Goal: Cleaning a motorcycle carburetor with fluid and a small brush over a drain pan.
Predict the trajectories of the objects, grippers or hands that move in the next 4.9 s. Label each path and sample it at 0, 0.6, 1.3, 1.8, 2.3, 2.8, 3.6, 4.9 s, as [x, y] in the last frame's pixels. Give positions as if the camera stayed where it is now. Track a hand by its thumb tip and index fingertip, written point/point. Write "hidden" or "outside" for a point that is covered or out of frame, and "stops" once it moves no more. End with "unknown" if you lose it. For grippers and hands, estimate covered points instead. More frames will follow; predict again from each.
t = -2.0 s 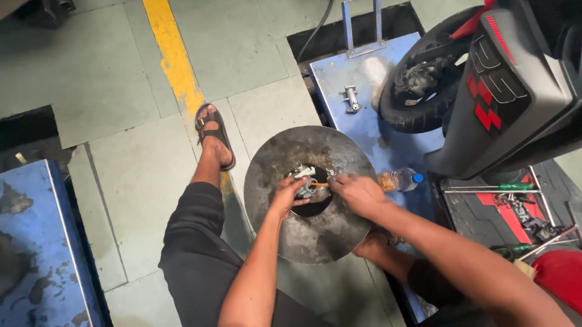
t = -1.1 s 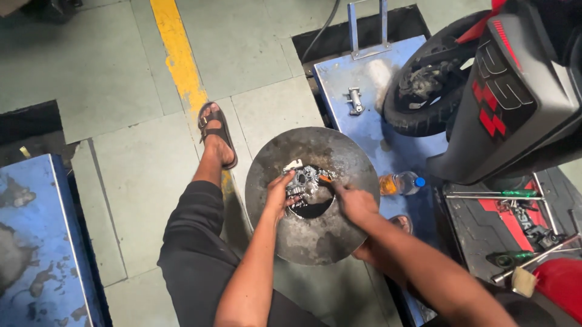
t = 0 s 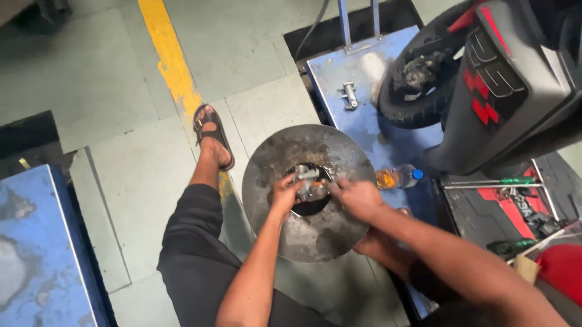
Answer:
silver metal carburetor: [306, 182] [292, 176] [287, 178] [288, 170] [293, 172] [289, 174] [293, 167] [289, 173]
orange toothbrush: [326, 185] [326, 183] [309, 195] [304, 181] [322, 189] [310, 182] [302, 192] [336, 178]
left hand: [304, 183]/[301, 172] [286, 171]/[289, 168] [278, 173]/[295, 171] [277, 170]/[297, 166] [285, 165]/[292, 166] [277, 158]/[290, 162] [285, 158]/[293, 159] [278, 165]/[290, 165]
right hand: [340, 201]/[326, 181] [336, 196]/[333, 185] [316, 210]/[313, 198] [311, 208]/[310, 197] [329, 201]/[327, 190] [319, 201]/[318, 187] [315, 207]/[311, 199] [334, 194]/[337, 182]

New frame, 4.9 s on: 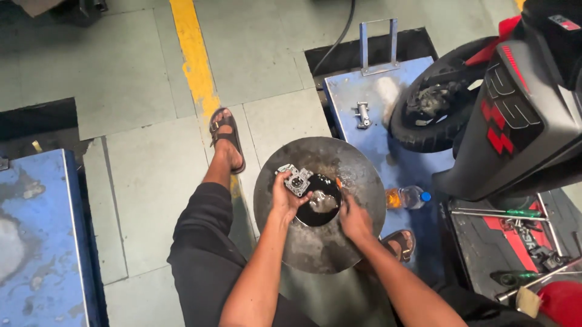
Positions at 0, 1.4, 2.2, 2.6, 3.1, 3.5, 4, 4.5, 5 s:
silver metal carburetor: [296, 181] [301, 177] [302, 181] [301, 176] [299, 179] [301, 178] [290, 171] [292, 172] [300, 174]
orange toothbrush: [341, 189] [307, 197] [315, 198] [334, 201] [312, 198] [314, 187] [320, 197] [306, 193] [308, 191]
left hand: [286, 172]/[298, 173] [285, 166]/[303, 170] [289, 168]/[303, 170] [285, 170]/[292, 165] [293, 175]/[293, 172] [295, 174]/[298, 170] [277, 164]/[284, 160] [278, 167]/[287, 166] [288, 169]/[298, 167]
right hand: [339, 204]/[342, 193] [312, 215]/[310, 196] [319, 213]/[317, 199] [336, 212]/[338, 202] [312, 216]/[313, 203] [315, 207]/[314, 196] [323, 214]/[322, 197] [314, 206]/[314, 193] [313, 209]/[313, 198]

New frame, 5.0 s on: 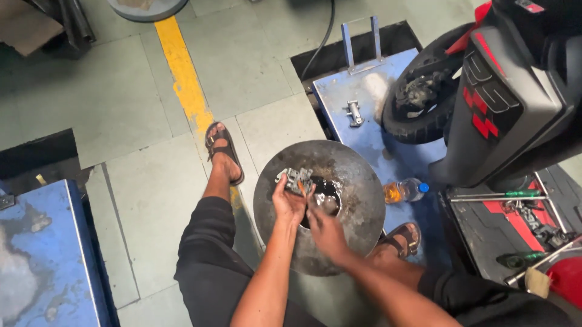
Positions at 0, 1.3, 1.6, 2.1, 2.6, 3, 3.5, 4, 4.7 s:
silver metal carburetor: [296, 181] [297, 184] [298, 183] [297, 183] [291, 187] [292, 189] [293, 190] [294, 196] [292, 187]
orange toothbrush: [306, 196] [312, 199] [313, 194] [307, 207] [326, 195] [311, 206] [312, 201] [309, 193] [312, 199]
left hand: [284, 177]/[293, 175] [290, 181]/[289, 176] [294, 182]/[290, 177] [278, 175]/[301, 172] [267, 180]/[298, 178] [270, 190]/[305, 183] [273, 192]/[304, 184] [273, 188]/[304, 188] [279, 182]/[285, 179]
right hand: [312, 214]/[311, 203] [312, 217]/[313, 201] [314, 211]/[315, 198] [319, 226]/[315, 213] [328, 213]/[328, 200] [315, 225]/[314, 210] [314, 220]/[311, 203] [319, 213]/[316, 197] [319, 214]/[318, 201]

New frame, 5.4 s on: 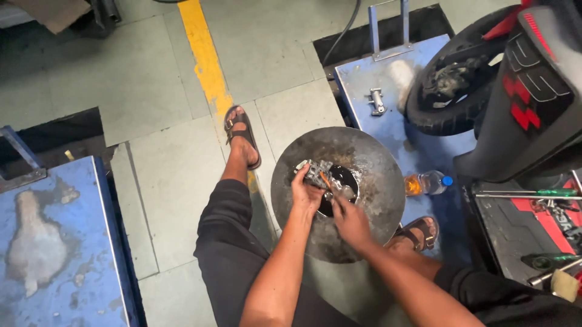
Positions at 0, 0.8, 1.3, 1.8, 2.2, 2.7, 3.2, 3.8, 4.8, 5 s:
orange toothbrush: [328, 185] [332, 184] [354, 181] [325, 191] [327, 190] [333, 181] [334, 190] [323, 185] [328, 185] [319, 186]
left hand: [306, 166]/[312, 165] [307, 165]/[314, 164] [281, 160]/[303, 162] [288, 159]/[307, 162] [300, 165]/[318, 167] [315, 176]/[317, 174] [311, 177]/[311, 177] [302, 164]/[321, 168] [298, 160]/[308, 162] [300, 161]/[308, 161]
right hand: [332, 206]/[332, 196] [340, 205]/[335, 190] [351, 195]/[354, 186] [330, 206]/[328, 190] [329, 209]/[328, 195] [336, 196]/[337, 183] [339, 201]/[341, 195] [329, 201]/[328, 188] [332, 200]/[329, 183] [321, 197]/[318, 187]

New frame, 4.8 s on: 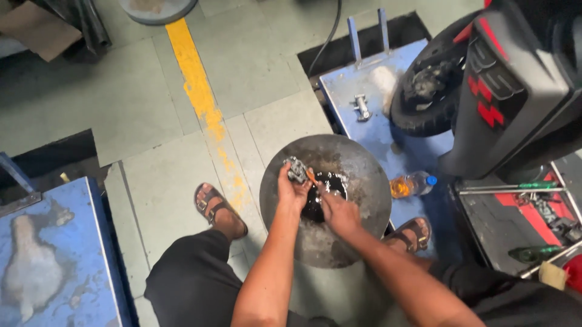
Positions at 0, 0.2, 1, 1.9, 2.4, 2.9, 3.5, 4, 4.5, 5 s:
silver metal carburetor: [296, 171] [296, 168] [298, 171] [298, 167] [300, 167] [301, 163] [298, 165] [309, 179] [305, 172] [316, 180]
orange toothbrush: [316, 184] [308, 186] [322, 196] [347, 196] [334, 185] [335, 182] [312, 184] [317, 181] [327, 183] [334, 184]
left hand: [287, 162]/[297, 163] [289, 162]/[297, 163] [282, 159]/[294, 160] [288, 157]/[291, 160] [286, 159]/[288, 159] [291, 164]/[286, 153] [297, 169]/[288, 152] [303, 167]/[298, 161] [296, 164]/[301, 164] [305, 168]/[309, 170]
right hand: [321, 198]/[317, 182] [310, 197]/[307, 187] [329, 204]/[331, 196] [351, 194]/[342, 191] [336, 196]/[339, 187] [342, 195]/[340, 182] [315, 185]/[307, 184] [328, 194]/[324, 183] [326, 181]/[327, 186] [328, 172]/[327, 184]

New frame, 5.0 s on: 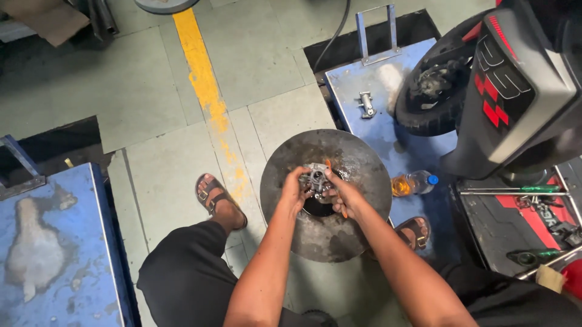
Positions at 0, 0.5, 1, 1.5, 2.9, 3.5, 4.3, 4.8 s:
silver metal carburetor: [316, 180] [322, 183] [321, 187] [318, 184] [321, 170] [317, 167] [316, 171] [312, 165]
orange toothbrush: [335, 184] [341, 178] [341, 173] [339, 167] [341, 174] [335, 175] [332, 180] [326, 185]
left hand: [305, 168]/[309, 169] [312, 168]/[311, 176] [304, 166]/[304, 184] [308, 177]/[305, 183] [315, 190]/[317, 163] [315, 193]/[319, 167] [308, 188]/[313, 167] [308, 188]/[311, 164]
right hand: [329, 172]/[327, 185] [332, 169]/[332, 181] [328, 171]/[334, 180] [327, 169]/[330, 176] [350, 185]/[347, 186] [342, 184]/[341, 185] [337, 187]/[335, 188] [333, 190]/[331, 190]

